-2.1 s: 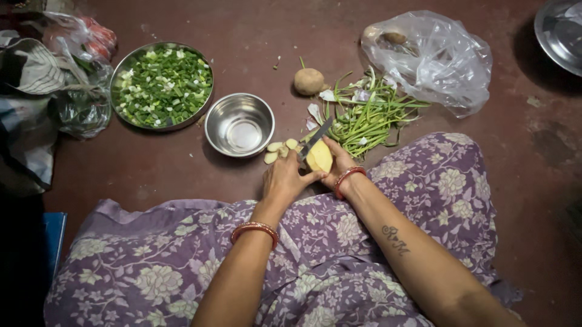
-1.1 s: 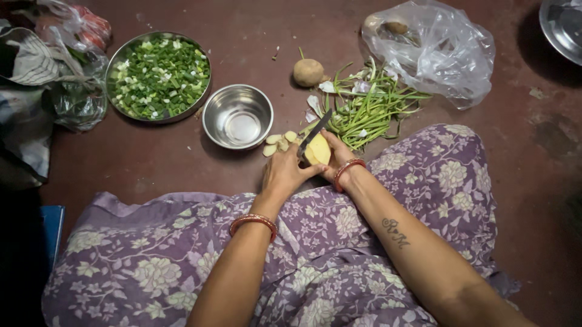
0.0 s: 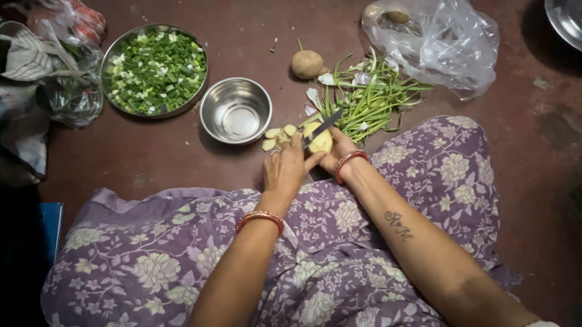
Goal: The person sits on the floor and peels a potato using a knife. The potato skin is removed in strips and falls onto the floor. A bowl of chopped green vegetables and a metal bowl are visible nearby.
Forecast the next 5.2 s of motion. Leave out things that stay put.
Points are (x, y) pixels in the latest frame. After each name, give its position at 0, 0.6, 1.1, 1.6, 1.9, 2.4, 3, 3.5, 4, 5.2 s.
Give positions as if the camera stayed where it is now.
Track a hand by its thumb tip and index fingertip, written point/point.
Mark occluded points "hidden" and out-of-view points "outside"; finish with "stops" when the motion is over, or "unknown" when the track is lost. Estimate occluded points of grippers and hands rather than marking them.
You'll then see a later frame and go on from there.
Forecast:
small kitchen knife: (317, 132) (307, 122) (292, 116) (313, 115) (319, 115) (316, 115) (323, 121) (329, 128) (325, 122) (334, 130)
large partly peeled potato: (318, 139) (319, 137) (318, 130) (323, 145) (322, 145) (321, 146) (324, 147) stops
left hand: (321, 152)/(297, 141) (304, 136)/(293, 139) (289, 137)/(283, 137) (301, 136)/(297, 135) (307, 136)/(300, 132) (326, 144)/(300, 140) (329, 149)/(301, 143) (331, 143)/(318, 143) (330, 146)/(305, 144) (328, 144)/(317, 154)
right hand: (329, 126)/(314, 126) (331, 122)/(313, 122) (334, 119)/(314, 118) (329, 114)/(310, 126) (325, 117)/(320, 132) (332, 115)/(317, 130) (327, 119)/(317, 130) (336, 120)/(324, 127) (329, 118)/(321, 126) (331, 121)/(321, 132)

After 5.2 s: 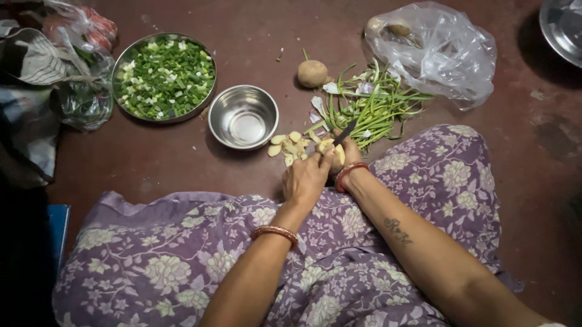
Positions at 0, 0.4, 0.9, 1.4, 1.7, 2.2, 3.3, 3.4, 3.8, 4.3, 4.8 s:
small kitchen knife: (340, 138) (340, 136) (321, 124) (301, 122) (344, 141) (318, 126) (329, 135) (327, 134) (328, 134) (334, 139) (340, 143)
large partly peeled potato: (333, 154) (332, 158) (324, 155) (332, 141) (330, 144) (322, 153) (325, 156) (324, 157) (324, 156) (325, 150) (324, 144)
left hand: (334, 152)/(322, 161) (330, 152)/(317, 151) (317, 141)/(301, 147) (304, 139)/(290, 145) (325, 153)/(318, 152) (314, 149)/(300, 146) (325, 150)/(312, 139) (326, 154)/(309, 144) (331, 170)/(306, 145) (332, 164)/(307, 154) (330, 158)/(310, 158)
right hand: (336, 129)/(326, 139) (334, 129)/(324, 138) (327, 130)/(315, 135) (322, 133)/(326, 134) (330, 126)/(329, 134) (325, 129)/(315, 136) (323, 130)/(314, 137) (321, 131)/(314, 140) (323, 132)/(313, 140) (327, 126)/(315, 139) (331, 126)/(316, 135)

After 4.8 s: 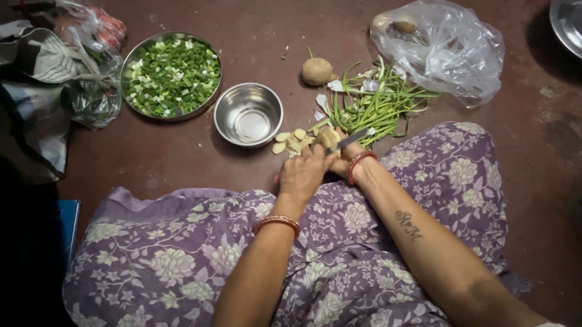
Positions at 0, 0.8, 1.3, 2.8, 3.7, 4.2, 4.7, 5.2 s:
small kitchen knife: (346, 142) (306, 133) (306, 133) (320, 126) (329, 135) (332, 136) (338, 140) (332, 131)
large partly peeled potato: (329, 143) (327, 149) (326, 151) (326, 152) (328, 156) (330, 155) (331, 155) (330, 149)
left hand: (335, 156)/(315, 156) (297, 135)/(302, 160) (295, 137)/(303, 167) (317, 153)/(304, 144) (326, 163)/(305, 148) (325, 156)/(302, 147) (325, 156)/(309, 147) (342, 166)/(308, 156)

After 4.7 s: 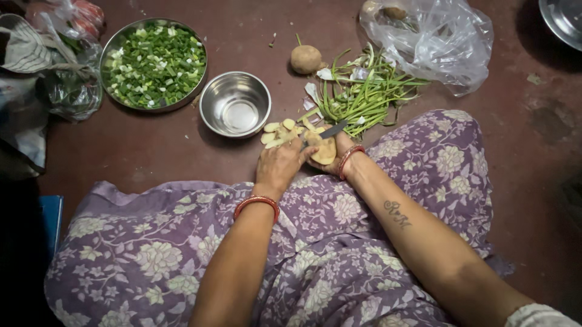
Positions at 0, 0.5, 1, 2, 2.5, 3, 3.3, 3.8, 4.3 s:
small kitchen knife: (328, 133) (322, 123) (329, 129) (304, 112) (310, 119) (317, 125) (320, 127) (328, 132) (319, 127)
large partly peeled potato: (322, 148) (321, 142) (322, 139) (320, 136) (319, 141) stops
left hand: (316, 149)/(299, 140) (333, 158)/(299, 149) (330, 156)/(302, 145) (299, 127)/(299, 145) (319, 139)/(293, 143) (321, 143)/(297, 146) (320, 144)/(297, 147) (330, 156)/(306, 141) (330, 153)/(297, 143)
right hand: (321, 124)/(308, 131) (330, 118)/(310, 127) (332, 117)/(314, 124) (331, 116)/(315, 119) (322, 118)/(309, 126) (320, 120)/(307, 129) (321, 126)/(308, 133) (321, 123)/(308, 131) (321, 123)/(304, 127)

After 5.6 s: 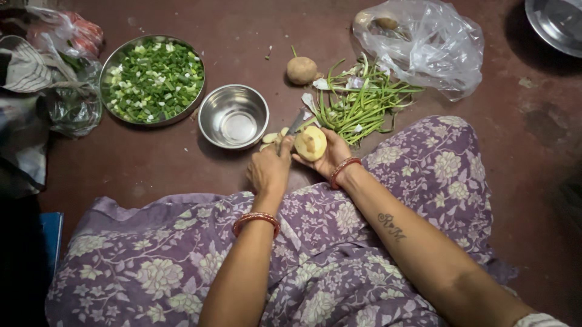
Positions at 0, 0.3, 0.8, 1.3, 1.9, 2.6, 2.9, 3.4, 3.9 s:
small kitchen knife: (294, 126) (297, 124) (308, 130) (307, 129) (317, 137) (329, 150) (317, 139) (332, 150) (298, 124)
left hand: (288, 139)/(278, 147) (293, 144)/(285, 142) (324, 164)/(293, 150) (324, 167)/(290, 148) (323, 167)/(296, 156) (325, 164)/(307, 164) (324, 161)/(295, 151) (325, 162)/(307, 157) (289, 135)/(282, 146)
right hand: (323, 127)/(305, 127) (329, 124)/(305, 128) (321, 125)/(305, 130) (319, 127)/(308, 135) (321, 133)/(305, 133) (325, 131)/(313, 131) (328, 133)/(311, 130) (327, 131)/(317, 132) (329, 123)/(309, 125)

